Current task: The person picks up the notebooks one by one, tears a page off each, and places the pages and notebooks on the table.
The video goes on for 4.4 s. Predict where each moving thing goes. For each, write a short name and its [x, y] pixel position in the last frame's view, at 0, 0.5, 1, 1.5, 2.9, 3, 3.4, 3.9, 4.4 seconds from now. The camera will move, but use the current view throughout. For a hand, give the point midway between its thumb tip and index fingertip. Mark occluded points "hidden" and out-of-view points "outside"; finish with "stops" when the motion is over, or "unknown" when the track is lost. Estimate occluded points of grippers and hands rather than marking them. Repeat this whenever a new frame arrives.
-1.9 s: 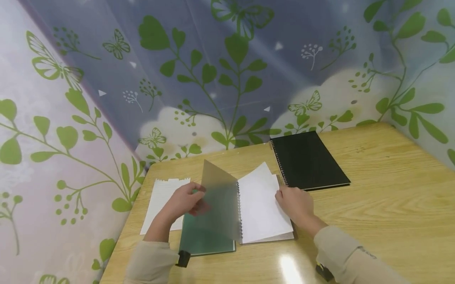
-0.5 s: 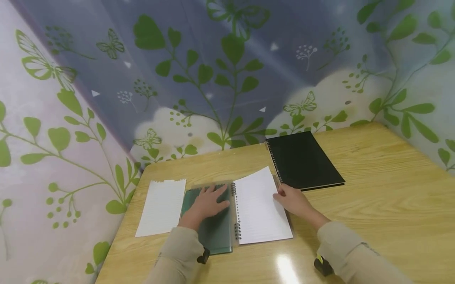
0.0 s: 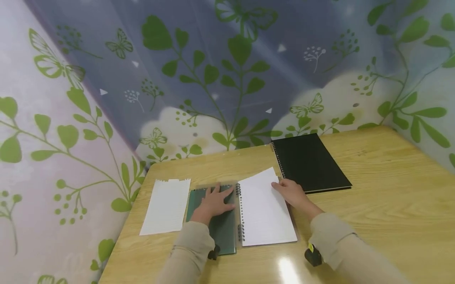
right hand: [274, 186] [277, 190] [275, 193] [276, 193] [285, 218] [285, 218] [287, 220] [289, 219] [290, 218]

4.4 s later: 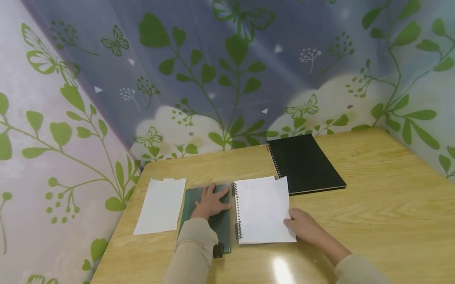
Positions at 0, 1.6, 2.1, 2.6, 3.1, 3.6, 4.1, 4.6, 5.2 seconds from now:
small white lined page with punched holes: [264, 211] hidden hidden [369, 171] [375, 171] stops

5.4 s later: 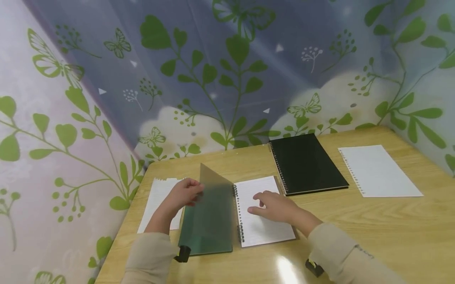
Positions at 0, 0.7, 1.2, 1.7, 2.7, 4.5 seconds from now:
gray spiral notebook with translucent cover: [243, 211] [252, 210] [257, 211] [259, 208] [258, 204] [255, 199]
left hand: [204, 184] [226, 176] [237, 176] [244, 183] [247, 206] [280, 173]
right hand: [250, 202] [231, 209] [243, 206] [264, 201] [287, 219] [330, 170]

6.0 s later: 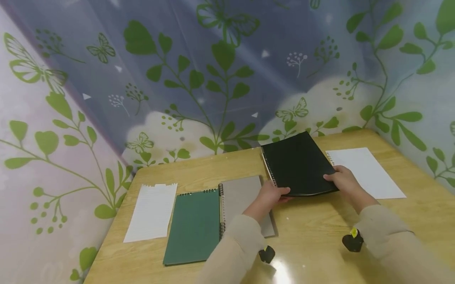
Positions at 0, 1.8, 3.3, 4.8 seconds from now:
large black spiral notebook: [299, 165] [306, 198] [297, 201] [268, 203]
left hand: [284, 185] [282, 216] [262, 169] [227, 169]

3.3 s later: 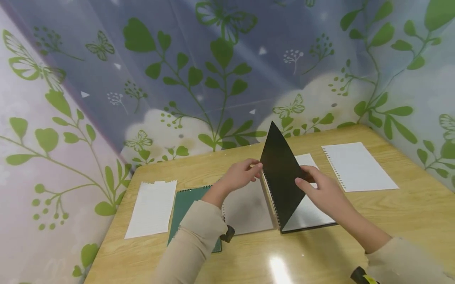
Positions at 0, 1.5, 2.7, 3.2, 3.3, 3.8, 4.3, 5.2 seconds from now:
large black spiral notebook: [295, 192] [268, 195] stops
large white lined page with punched holes: [311, 207] [311, 207] [300, 189] [301, 186] [302, 186] [301, 185] [299, 183] [298, 182]
left hand: [261, 163] [226, 164] [217, 191] [218, 193] [220, 192] [260, 181] stops
right hand: [294, 171] [292, 179] [315, 181] [316, 177] [318, 176] [315, 172] [316, 170] unknown

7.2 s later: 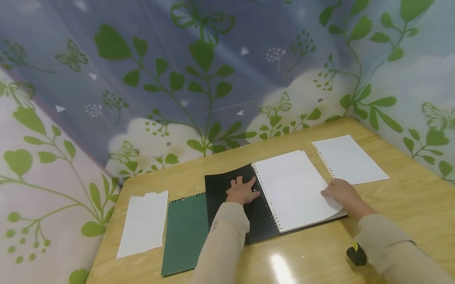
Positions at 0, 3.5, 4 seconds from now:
large white lined page with punched holes: [295, 189] hidden [397, 216]
left hand: [255, 182] [241, 179] [209, 194]

